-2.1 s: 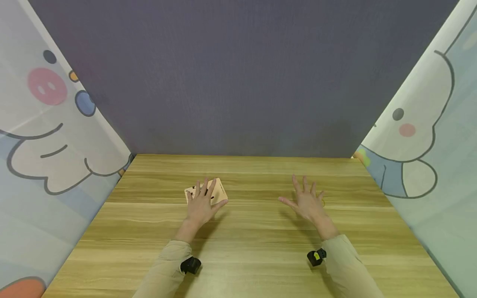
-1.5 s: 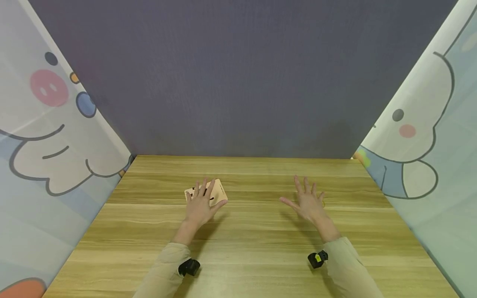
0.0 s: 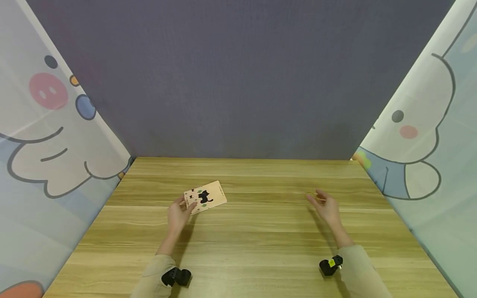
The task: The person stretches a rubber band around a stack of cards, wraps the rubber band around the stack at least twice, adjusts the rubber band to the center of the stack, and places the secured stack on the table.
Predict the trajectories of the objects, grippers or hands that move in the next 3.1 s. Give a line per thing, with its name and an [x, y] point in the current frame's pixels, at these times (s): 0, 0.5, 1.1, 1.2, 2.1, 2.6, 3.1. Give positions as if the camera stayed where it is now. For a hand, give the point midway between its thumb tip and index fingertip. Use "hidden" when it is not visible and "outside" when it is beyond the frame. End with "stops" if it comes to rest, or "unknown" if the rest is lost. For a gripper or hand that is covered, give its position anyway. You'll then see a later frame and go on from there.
left hand: [186, 202] [185, 204] [189, 205] [189, 206] [191, 209] stops
right hand: [316, 196] [319, 199] [321, 202] [321, 203] [323, 206] [320, 208] [320, 209]

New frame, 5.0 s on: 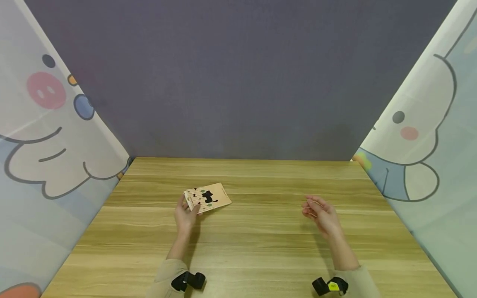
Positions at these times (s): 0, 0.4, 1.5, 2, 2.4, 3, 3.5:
stack of cream cards with black cat print: hidden [214, 195] [242, 197] [248, 196] [252, 193] [258, 197] [261, 203]
yellow rubber band: hidden [303, 206] [293, 205] [288, 202] stops

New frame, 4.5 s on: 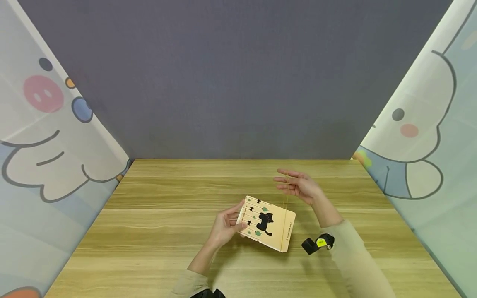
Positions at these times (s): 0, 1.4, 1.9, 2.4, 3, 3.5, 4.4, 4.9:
stack of cream cards with black cat print: [265, 223] [263, 225] [258, 219] [255, 214] [252, 210] [253, 207] stops
yellow rubber band: [285, 204] [283, 218] [276, 218] [274, 214] [271, 208] [271, 204] [270, 201] [269, 200]
left hand: [245, 217] [244, 218] [238, 215] [233, 213] [229, 211] stops
right hand: [282, 176] [287, 202] [278, 205] [275, 207] [271, 211] [272, 208] stops

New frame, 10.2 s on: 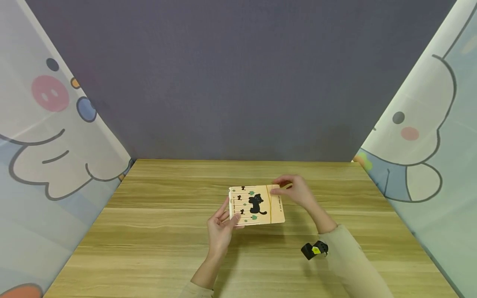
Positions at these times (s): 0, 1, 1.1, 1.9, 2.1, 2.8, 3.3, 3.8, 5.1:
stack of cream cards with black cat print: [256, 204] [256, 205] [256, 205] [259, 204] [259, 205] [260, 207] [258, 205] [253, 200] [251, 196]
yellow rubber band: [269, 204] [269, 204] [268, 204] [269, 204] [269, 205] [270, 207] [267, 204] [263, 199] [261, 195]
right hand: [272, 190] [268, 191] [268, 191] [268, 190] [266, 192] [262, 193] [268, 185] [284, 187] [269, 218]

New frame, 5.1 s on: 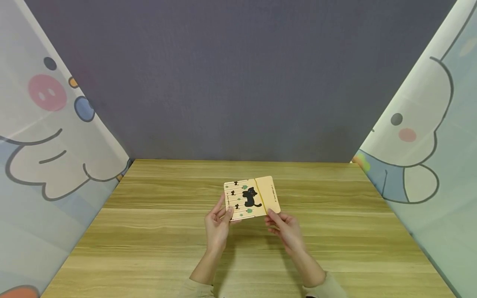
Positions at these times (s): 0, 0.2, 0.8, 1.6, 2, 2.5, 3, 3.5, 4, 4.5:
stack of cream cards with black cat print: [251, 197] [251, 197] [252, 197] [252, 199] [253, 199] [255, 200] [254, 200] [256, 205] stops
yellow rubber band: [261, 196] [261, 196] [259, 196] [259, 198] [259, 197] [259, 199] [258, 200] [259, 205] stops
left hand: [227, 204] [227, 204] [227, 203] [229, 205] [228, 204] [232, 205] [230, 206] [232, 208] stops
right hand: [269, 219] [267, 219] [258, 219] [258, 222] [261, 221] [253, 223] [256, 229] [265, 212] [265, 191] [264, 191]

